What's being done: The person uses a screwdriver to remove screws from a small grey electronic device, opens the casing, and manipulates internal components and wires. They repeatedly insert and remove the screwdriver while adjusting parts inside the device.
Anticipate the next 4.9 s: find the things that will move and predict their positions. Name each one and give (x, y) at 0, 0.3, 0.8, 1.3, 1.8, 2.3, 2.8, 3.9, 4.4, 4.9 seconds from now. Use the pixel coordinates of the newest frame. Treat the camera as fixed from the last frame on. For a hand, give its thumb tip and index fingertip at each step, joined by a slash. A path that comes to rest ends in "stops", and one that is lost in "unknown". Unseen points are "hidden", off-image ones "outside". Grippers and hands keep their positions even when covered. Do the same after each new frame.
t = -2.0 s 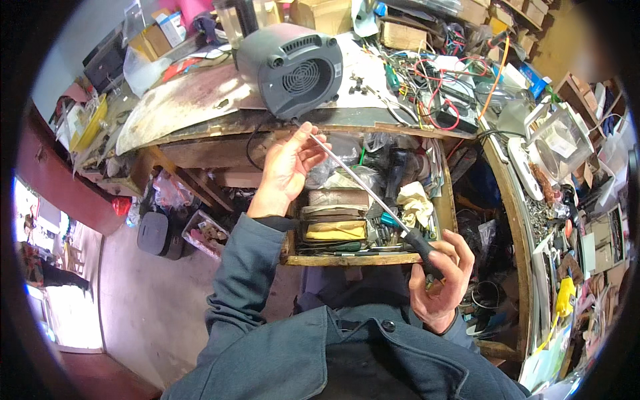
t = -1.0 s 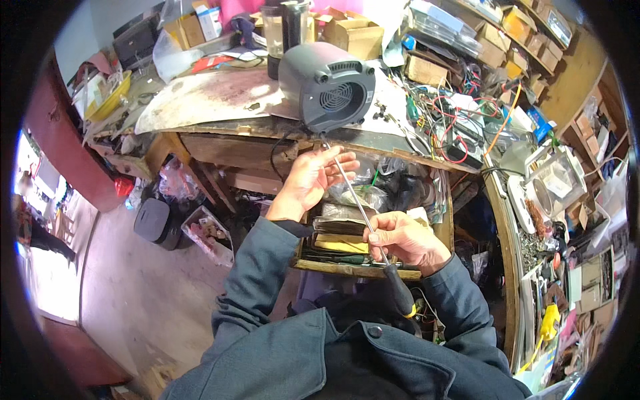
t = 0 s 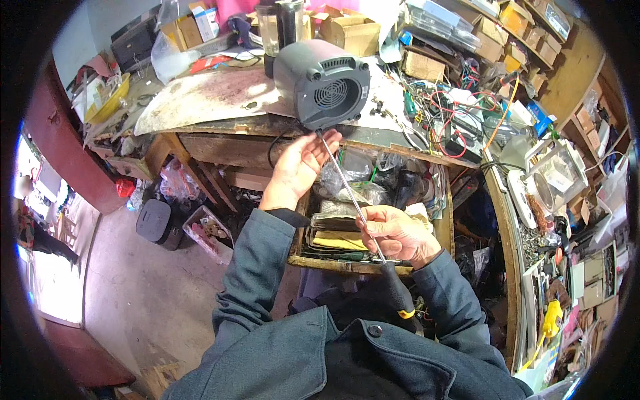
long screwdriver with black and yellow handle: (366, 225) (364, 221) (367, 227) (378, 234) (417, 225) (397, 215) (406, 204) (401, 202) (412, 191) (427, 183)
left hand: (312, 133)/(328, 131) (301, 126)/(323, 128) (304, 130)/(323, 129) (327, 134)/(335, 135) (382, 118)/(381, 120) (371, 146)/(377, 150) (370, 129)/(375, 138) (312, 79)/(317, 51) (311, 82)/(319, 54) (312, 84)/(322, 53)
right hand: (367, 221)/(360, 225) (364, 217)/(349, 219) (363, 232)/(371, 234) (378, 244)/(382, 244) (420, 231)/(411, 236) (395, 209)/(383, 216) (445, 235)/(419, 212) (422, 249)/(423, 229) (431, 245)/(433, 214) (476, 222)/(478, 216)

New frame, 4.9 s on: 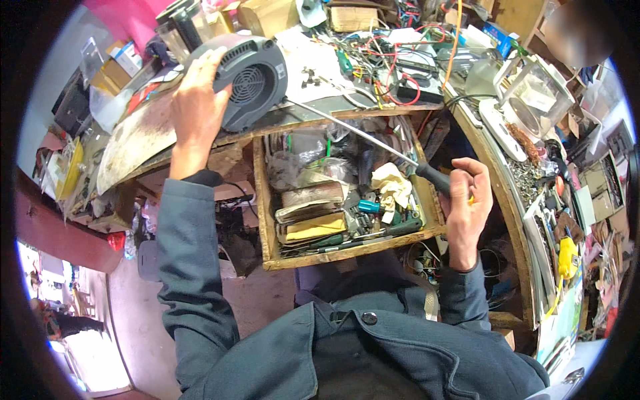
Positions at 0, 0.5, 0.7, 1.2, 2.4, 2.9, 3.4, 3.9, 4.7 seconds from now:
long screwdriver with black and yellow handle: (382, 146) (382, 144) (381, 145) (387, 147) (371, 144) (396, 156) (422, 143) (383, 77) (309, 78)
grey blender motor base: (238, 80) (237, 80) (237, 79) (240, 79) (225, 77) (225, 77) (225, 77) (225, 77) (234, 70)
dark vented base cover: (247, 86) (247, 85) (247, 85) (250, 84) (237, 84) (237, 84) (237, 84) (237, 84) (251, 71)
right hand: (453, 176)/(453, 168) (449, 194)/(452, 170) (444, 201)/(458, 168) (440, 199)/(459, 170) (437, 196)/(441, 185) (453, 220)/(460, 222) (470, 211)/(475, 211) (408, 109)/(413, 96) (224, 114)/(246, 96)

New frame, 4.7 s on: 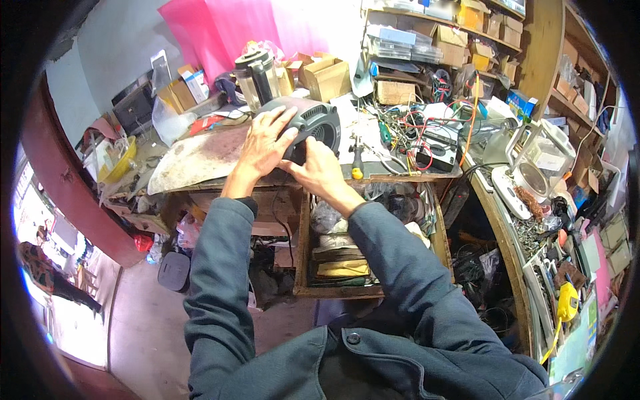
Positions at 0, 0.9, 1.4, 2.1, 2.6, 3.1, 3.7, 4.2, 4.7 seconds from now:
dark vented base cover: (317, 133) (333, 135) (366, 133) (353, 184) (236, 215) (229, 157) (243, 154) (263, 149) (263, 149)
left hand: (292, 135)/(292, 112) (294, 138)/(291, 112) (293, 142)/(288, 113) (287, 205)/(284, 189) (215, 235)/(220, 227) (209, 155)/(210, 157) (288, 148)/(293, 132) (296, 160)/(299, 142) (296, 160)/(297, 145)
right hand: (286, 160)/(305, 150) (326, 161)/(338, 159) (382, 145)/(380, 140) (396, 193)/(389, 186) (336, 226)/(326, 224) (322, 250)/(318, 247) (325, 253)/(324, 247) (326, 257)/(324, 250) (327, 257)/(327, 252)

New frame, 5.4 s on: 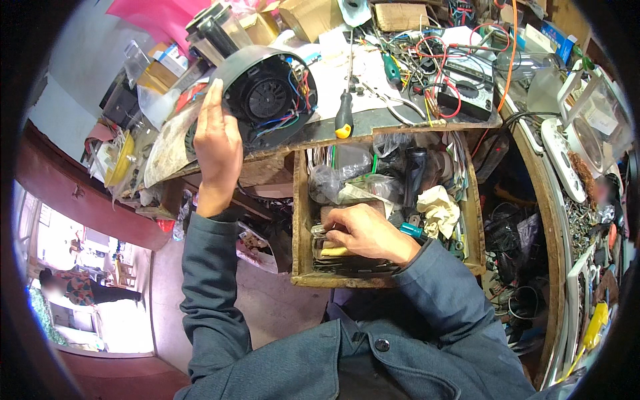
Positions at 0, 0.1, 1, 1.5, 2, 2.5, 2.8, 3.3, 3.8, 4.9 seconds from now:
grey blender motor base: (264, 94) (261, 96) (267, 90) (271, 91) (267, 89) (269, 81) (266, 78) (245, 90) (234, 95) (242, 93)
left hand: (223, 113)/(218, 79) (218, 113)/(215, 81) (237, 89)/(232, 75) (244, 76)/(238, 63) (236, 70)/(234, 60) (239, 57)/(238, 52) (233, 52)/(234, 49) (202, 74)/(203, 68) (189, 81)/(191, 75) (198, 73)/(199, 67)
right hand: (329, 235)/(331, 226) (330, 228)/(331, 220) (305, 88)/(316, 81) (307, 87)/(312, 82) (315, 99)/(328, 87) (342, 134)/(345, 110) stops

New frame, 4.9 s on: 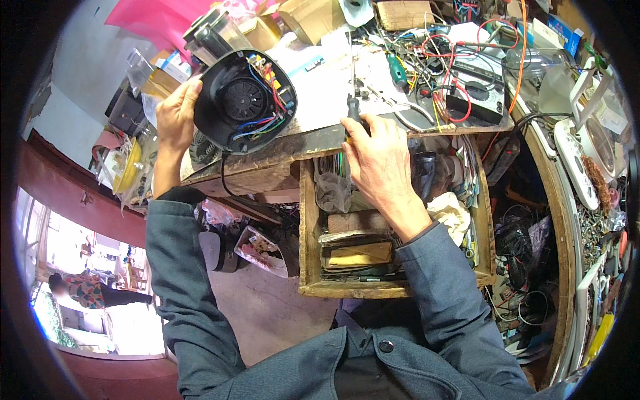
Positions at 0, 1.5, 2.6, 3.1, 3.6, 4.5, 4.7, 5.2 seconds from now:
long screwdriver with black and yellow handle: (353, 87) (351, 88) (360, 87) (378, 97) (406, 138) (390, 126) (392, 127) (421, 208)
grey blender motor base: (244, 100) (272, 85) (260, 100) (268, 106) stops
left hand: (197, 83)/(198, 76) (240, 58)/(234, 56) (225, 81)/(224, 74) (244, 94)/(238, 84) (255, 132)/(225, 124) (261, 147)/(246, 130) (258, 145)/(252, 138) (266, 158)/(218, 125)
right hand: (349, 146)/(348, 119) (351, 145)/(347, 117) (376, 121)/(379, 107) (406, 124)/(408, 100) (407, 178)/(409, 138) (397, 188)/(401, 148) (398, 186)/(403, 148) (443, 254)/(439, 224)

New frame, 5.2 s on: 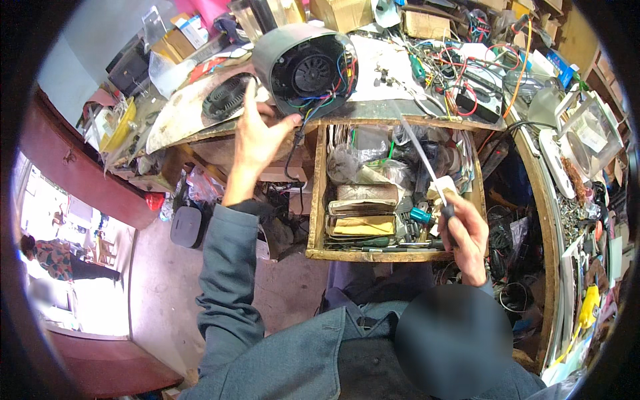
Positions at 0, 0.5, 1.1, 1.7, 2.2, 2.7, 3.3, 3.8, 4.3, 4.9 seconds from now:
long screwdriver with black and yellow handle: (432, 178) (368, 186) (359, 184) (378, 161) (391, 154) (385, 137) (370, 117) (371, 130) (376, 136) (369, 175)
left hand: (293, 118)/(249, 81) (288, 69)/(279, 34) (287, 72)/(271, 38) (280, 64)/(273, 38) (279, 66)/(271, 39) (272, 54)/(268, 36) (255, 48)/(254, 36) (263, 52)/(259, 38) (268, 56)/(264, 39) (273, 68)/(266, 41)
right hand: (450, 219)/(446, 194) (395, 233)/(390, 206) (382, 223)/(376, 196) (408, 200)/(386, 166) (434, 174)/(440, 163) (421, 189)/(429, 148) (427, 171)/(411, 120) (411, 175)/(420, 133) (414, 183)/(425, 148) (373, 183)/(360, 184)

